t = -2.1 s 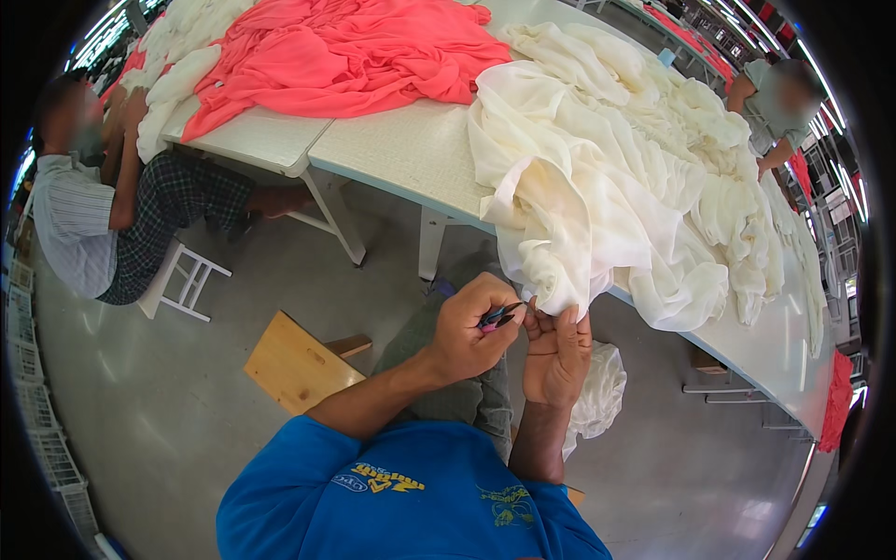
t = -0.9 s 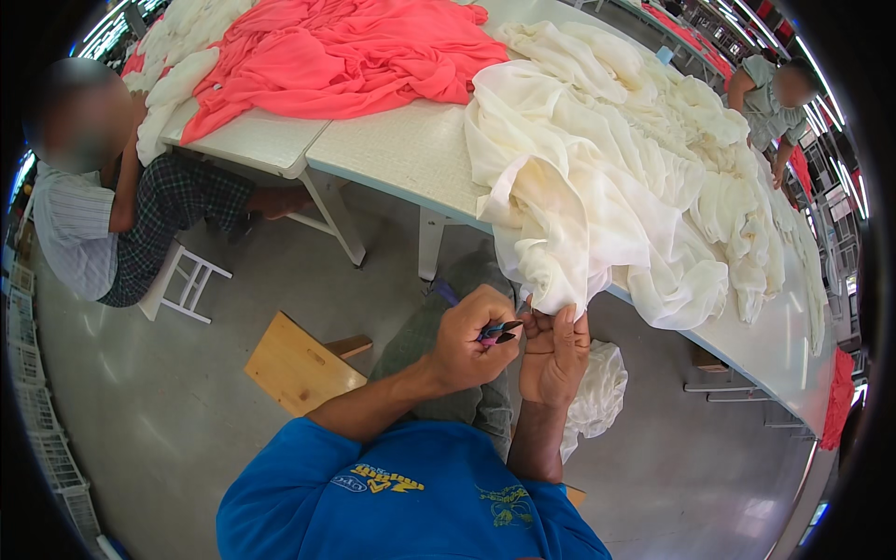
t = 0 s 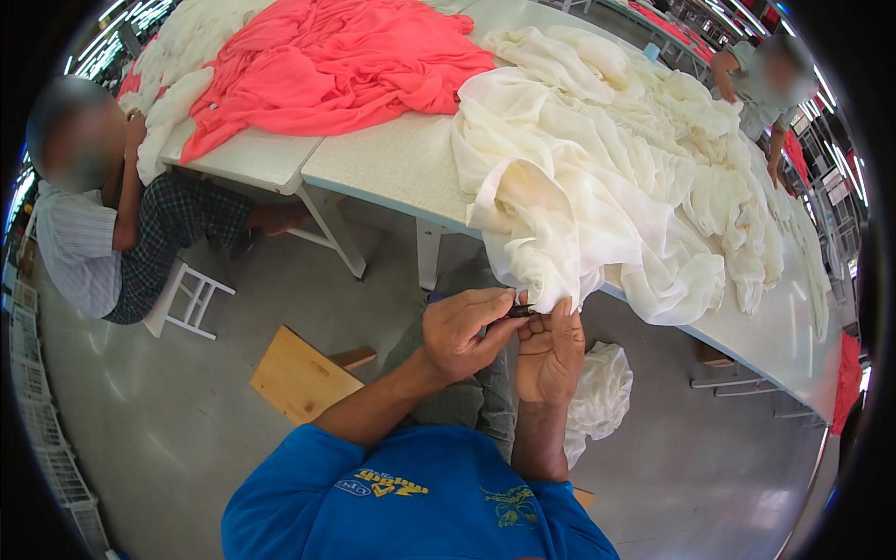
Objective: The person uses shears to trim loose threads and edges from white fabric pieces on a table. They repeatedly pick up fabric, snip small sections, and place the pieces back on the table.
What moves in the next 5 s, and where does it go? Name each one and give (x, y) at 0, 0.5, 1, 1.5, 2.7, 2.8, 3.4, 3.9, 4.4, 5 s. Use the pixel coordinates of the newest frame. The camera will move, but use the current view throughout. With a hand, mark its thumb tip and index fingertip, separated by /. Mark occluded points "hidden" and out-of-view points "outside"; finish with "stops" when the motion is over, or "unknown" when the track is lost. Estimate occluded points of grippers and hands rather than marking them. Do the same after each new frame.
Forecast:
thread snips with purple strap: (512, 312) (515, 313) (503, 314) (503, 323) (514, 314) (514, 314) (514, 317) (480, 278) (449, 206) (462, 137)
white garment: (557, 224) (557, 225) (556, 225) (555, 224) (555, 224) (555, 224) (554, 224) (554, 227) (566, 231) (566, 200)
left hand: (520, 319)/(514, 295) (518, 317)/(512, 299) (512, 321)/(501, 300) (523, 321)/(511, 304) (523, 316)/(513, 302) (522, 316)/(513, 304) (521, 319)/(515, 307) (491, 285)/(486, 250) (490, 204)/(469, 180) (483, 134)/(482, 146)
right hand: (568, 306)/(553, 279) (569, 305)/(551, 282) (568, 306)/(551, 279) (566, 306)/(545, 276) (565, 305)/(543, 276) (565, 305)/(543, 276) (566, 303)/(544, 278) (578, 307)/(569, 287) (613, 285)/(611, 259) (653, 194)/(649, 181)

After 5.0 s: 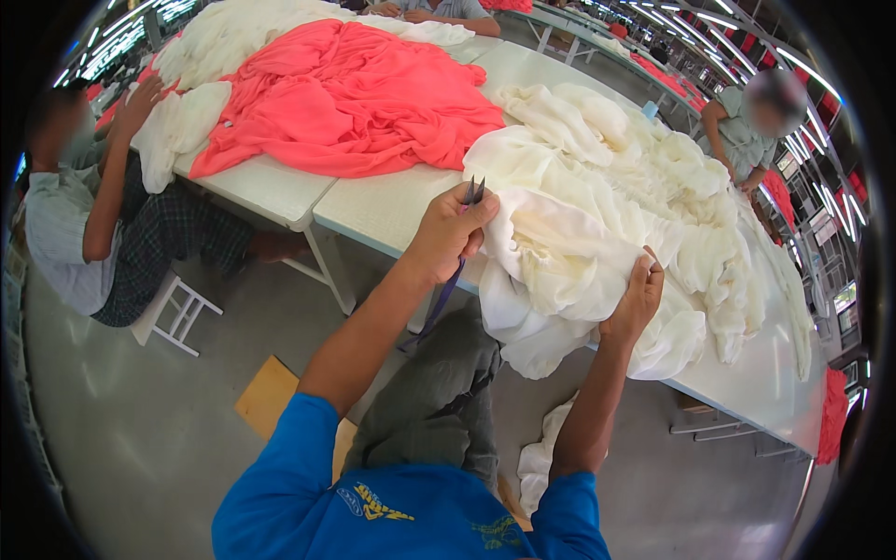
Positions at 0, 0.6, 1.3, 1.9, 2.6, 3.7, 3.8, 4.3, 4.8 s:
thread snips with purple strap: (473, 197) (471, 198) (445, 203) (448, 270) (532, 320) (518, 319) (519, 319) stops
white garment: (563, 263) (557, 258) (553, 277) (552, 279) (557, 274) stops
left hand: (493, 197)/(491, 208) (492, 201)/(491, 209) (470, 197)/(467, 197) (470, 252)/(465, 254) (557, 316)/(552, 307) (529, 329)/(527, 302) stops
right hand: (643, 259)/(641, 246) (520, 284)/(547, 252) (572, 308)/(579, 303) (597, 308)/(600, 291) (567, 311)/(574, 297) (542, 313)/(549, 304) stops

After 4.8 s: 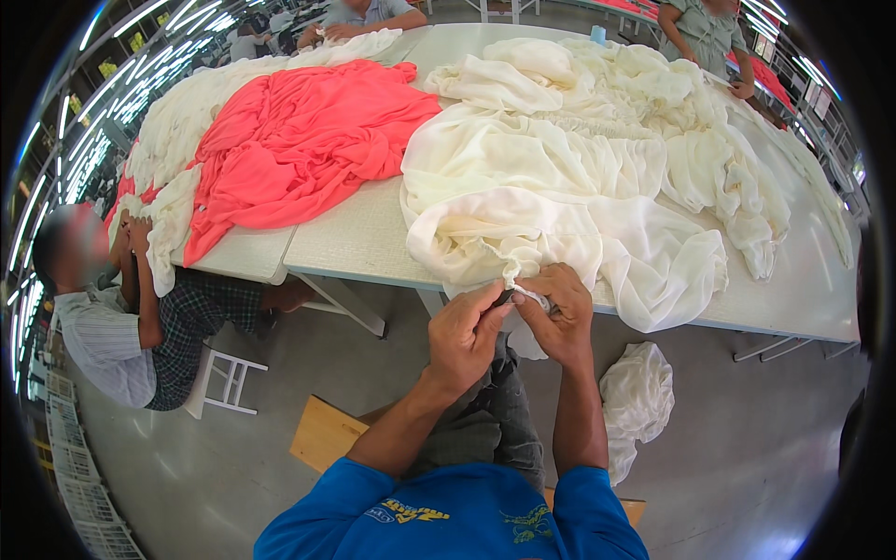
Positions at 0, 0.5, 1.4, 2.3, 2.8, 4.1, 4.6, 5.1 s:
thread snips with purple strap: (500, 300) (485, 323) (476, 295) (509, 292) (482, 297) hidden hidden (490, 150)
white garment: (517, 242) (515, 243) (516, 249) (523, 249) (524, 250) (513, 248) (521, 246) (569, 189)
left hand: (504, 309)/(497, 283) (502, 326)/(493, 303) (497, 289)/(498, 268) (513, 285)/(522, 265) (498, 290)/(499, 285) (432, 358)/(435, 348) (441, 300)/(452, 299) (501, 146)/(523, 155)
right hand: (516, 297)/(518, 283) (523, 291)/(530, 284) (554, 279)/(542, 260) (560, 288)/(543, 263) (568, 289)/(553, 261) (499, 265)/(503, 251) (515, 245)/(512, 233) (535, 164)/(534, 159)

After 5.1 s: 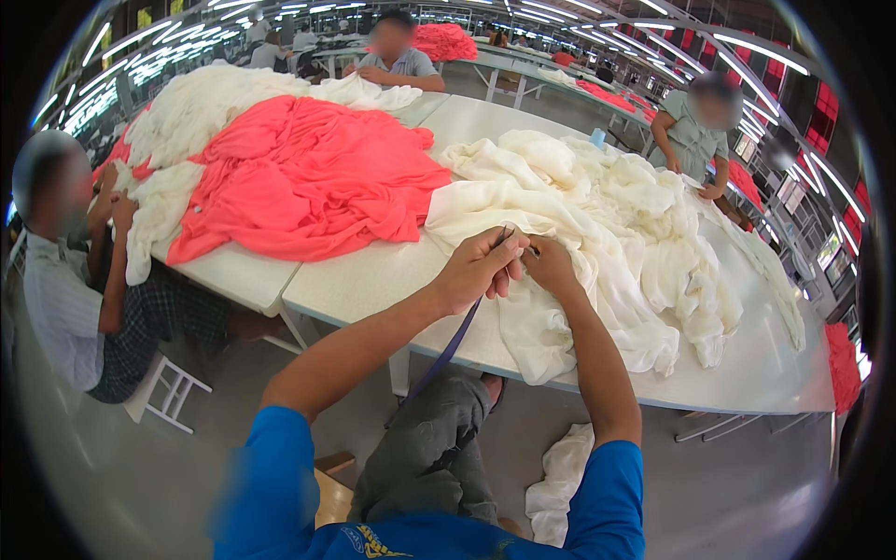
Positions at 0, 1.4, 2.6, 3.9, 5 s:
thread snips with purple strap: (501, 239) (490, 260) (478, 239) (498, 253) (494, 259)
white garment: (549, 280) (533, 279) (530, 281) (534, 289) (531, 293)
left hand: (513, 239)/(526, 249) (512, 264)/(504, 268) (503, 236)/(495, 244) (511, 270)/(510, 254) (504, 271)/(499, 256)
right hand: (524, 254)/(523, 249) (523, 253)/(520, 246) (507, 265)/(507, 244) (523, 248)/(525, 238) (512, 262)/(512, 248)

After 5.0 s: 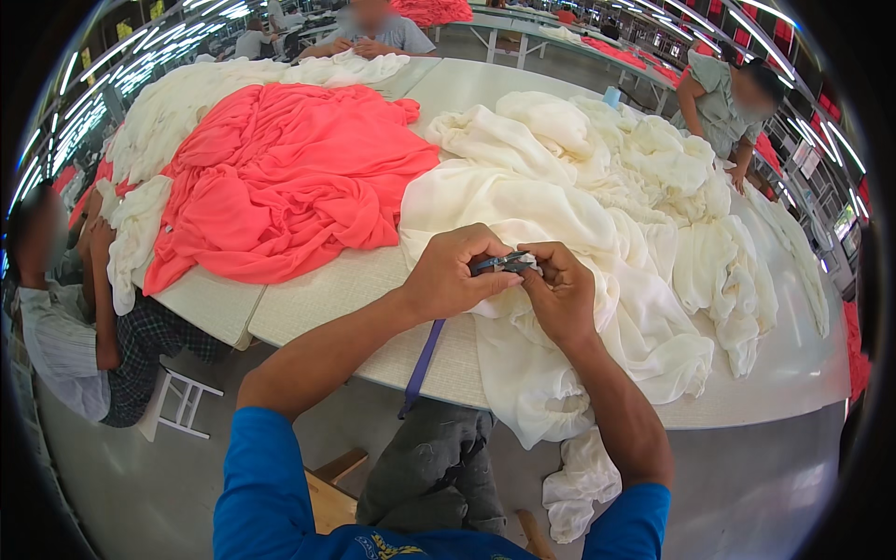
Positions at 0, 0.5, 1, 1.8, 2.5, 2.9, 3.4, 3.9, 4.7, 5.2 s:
thread snips with purple strap: (496, 265) (498, 263) (496, 245) (495, 258) (505, 265) (504, 265) (508, 268) (510, 267) (468, 219) (471, 229)
white garment: (543, 305) (544, 305) (543, 305) (543, 306) (542, 305) (542, 305) (542, 304) (542, 304) (535, 294) (531, 292)
left hand: (509, 280)/(502, 261) (509, 276)/(502, 263) (508, 258)/(507, 238) (508, 279)/(512, 247) (509, 280)/(513, 251) (509, 277)/(514, 247) (506, 280)/(515, 254) (508, 279)/(514, 257) (465, 230)/(477, 193) (484, 242)/(472, 230)
right hand: (519, 266)/(519, 249) (518, 268)/(519, 249) (519, 266)/(526, 250) (534, 261)/(544, 218) (536, 265)/(541, 227) (536, 266)/(541, 229) (535, 266)/(540, 230) (535, 266)/(537, 231) (551, 261)/(543, 227) (576, 241)/(570, 212)

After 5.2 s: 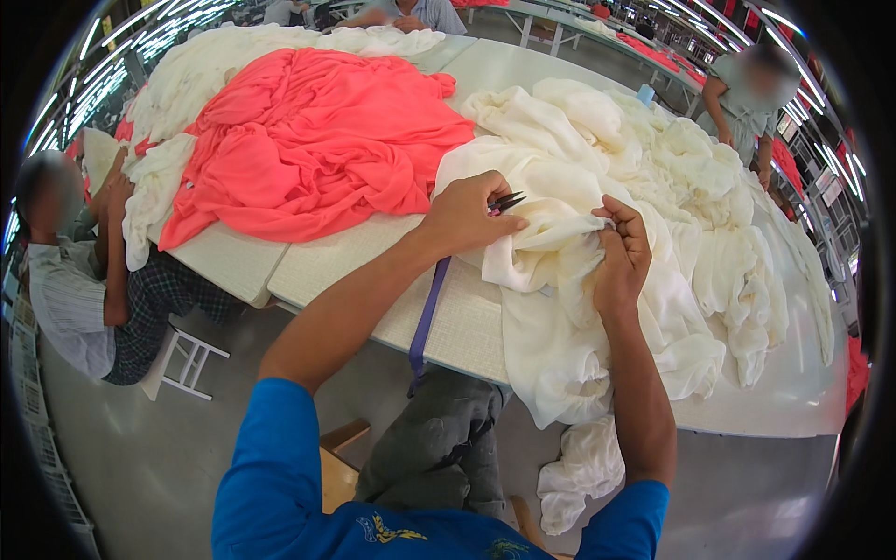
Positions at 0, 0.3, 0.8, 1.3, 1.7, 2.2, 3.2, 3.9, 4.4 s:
thread snips with purple strap: (503, 204) (498, 188) (502, 186) (507, 184) (506, 187) (492, 181) (450, 150) (447, 151) (456, 155)
white garment: (557, 273) (558, 271) (552, 273) (551, 272) (554, 279) (556, 284) (569, 246) (567, 247) (563, 257)
left hand: (515, 219)/(503, 206) (514, 201)/(503, 189) (520, 199)/(514, 192) (521, 198)/(514, 192) (519, 197)/(511, 189) (511, 184)/(502, 174) (477, 143)/(466, 142) (469, 144)/(459, 143) (475, 150)/(464, 149)
right hand: (605, 228)/(602, 199) (604, 230)/(602, 201) (520, 287)/(523, 259) (524, 277)/(527, 268) (607, 372)/(589, 353) (558, 244)/(565, 216) (665, 207)/(680, 190) (653, 206)/(667, 183) (640, 207)/(639, 182)

